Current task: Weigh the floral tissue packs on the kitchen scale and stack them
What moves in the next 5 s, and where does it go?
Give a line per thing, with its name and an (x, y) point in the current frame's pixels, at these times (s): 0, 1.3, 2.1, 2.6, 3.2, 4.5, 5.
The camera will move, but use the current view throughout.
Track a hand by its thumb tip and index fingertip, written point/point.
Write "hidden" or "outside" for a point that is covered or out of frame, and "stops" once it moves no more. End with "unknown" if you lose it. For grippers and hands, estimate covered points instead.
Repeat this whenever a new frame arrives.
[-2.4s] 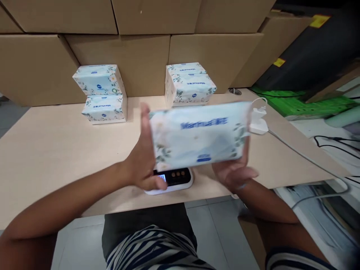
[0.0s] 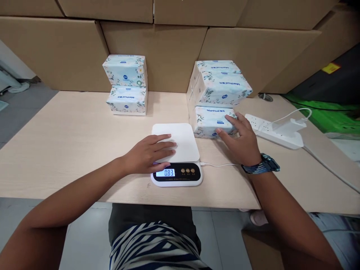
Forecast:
left hand: (167, 164)/(175, 154) (170, 163)/(184, 150) (177, 165)/(187, 156) (184, 170)/(183, 142) (181, 167)/(185, 145) (115, 103)/(104, 94) (103, 98)/(124, 100)
right hand: (217, 130)/(223, 116) (217, 132)/(226, 116) (190, 163)/(193, 151) (193, 163)/(193, 152) (193, 165)/(196, 155) (206, 160)/(217, 155) unknown

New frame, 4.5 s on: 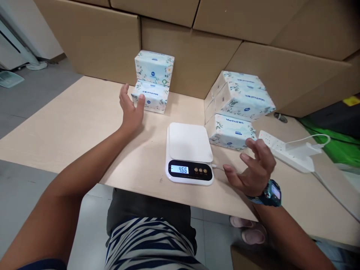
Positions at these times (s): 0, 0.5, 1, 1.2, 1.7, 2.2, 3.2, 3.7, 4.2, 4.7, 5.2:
floral tissue pack: (151, 97) (152, 100) (202, 91) (207, 128) (197, 134) (199, 133) stops
left hand: (144, 95)/(132, 84) (133, 88)/(148, 94) (170, 148)/(161, 98) (173, 154)/(178, 129) (169, 131)/(170, 117) (170, 129)/(170, 115) (173, 126)/(175, 117) (170, 121)/(171, 118) (172, 119)/(172, 118) (174, 122)/(173, 117) (174, 120)/(173, 116)

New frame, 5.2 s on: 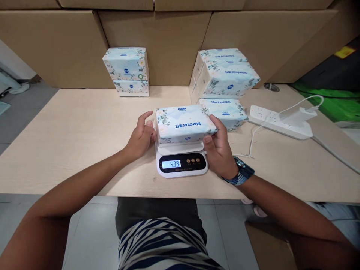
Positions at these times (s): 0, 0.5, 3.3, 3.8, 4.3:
floral tissue pack: (184, 124) (241, 95) stops
floral tissue pack: (126, 64) (126, 64) hidden (175, 125) (177, 126)
left hand: (152, 117)/(154, 112) (130, 117)/(131, 101) unknown
right hand: (203, 139)/(208, 114) (222, 132)/(233, 111) unknown

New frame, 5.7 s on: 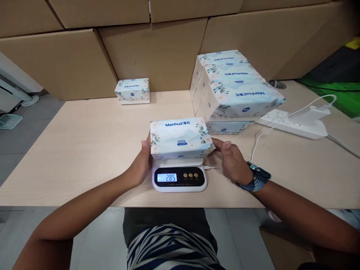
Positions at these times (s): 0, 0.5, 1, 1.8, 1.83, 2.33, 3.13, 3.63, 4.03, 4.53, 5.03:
floral tissue pack: (181, 138) (181, 138) (181, 138) (179, 138) (179, 139) (189, 150) (229, 137) (235, 141) stops
left hand: (140, 138)/(161, 126) (142, 139)/(160, 125) (134, 139)/(154, 122) (164, 162)/(149, 158) (164, 163)/(150, 159) (168, 169)/(155, 171) (134, 123)/(130, 135) (123, 117)/(126, 131) (118, 114)/(122, 127) (100, 109)/(107, 105) (100, 110)/(105, 106)
right hand: (224, 140)/(195, 139) (221, 142)/(195, 138) (230, 144)/(205, 148) (199, 159)/(212, 159) (200, 159)/(212, 160) (225, 174)/(229, 176) (250, 149)/(255, 132) (253, 155)/(251, 135) (154, 107)/(159, 93) (141, 92)/(147, 90) (161, 79)/(157, 82)

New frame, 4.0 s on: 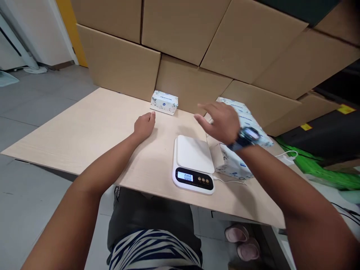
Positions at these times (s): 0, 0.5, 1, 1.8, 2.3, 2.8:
left hand: (154, 111)/(152, 123) (142, 103)/(143, 102) (143, 103)/(140, 102) (141, 92)/(133, 90) (138, 91)/(127, 92) (140, 91)/(132, 90)
right hand: (194, 115)/(197, 108) (170, 103)/(173, 103) (191, 100)/(181, 100) (195, 103)/(196, 114) (198, 103)/(196, 113) unknown

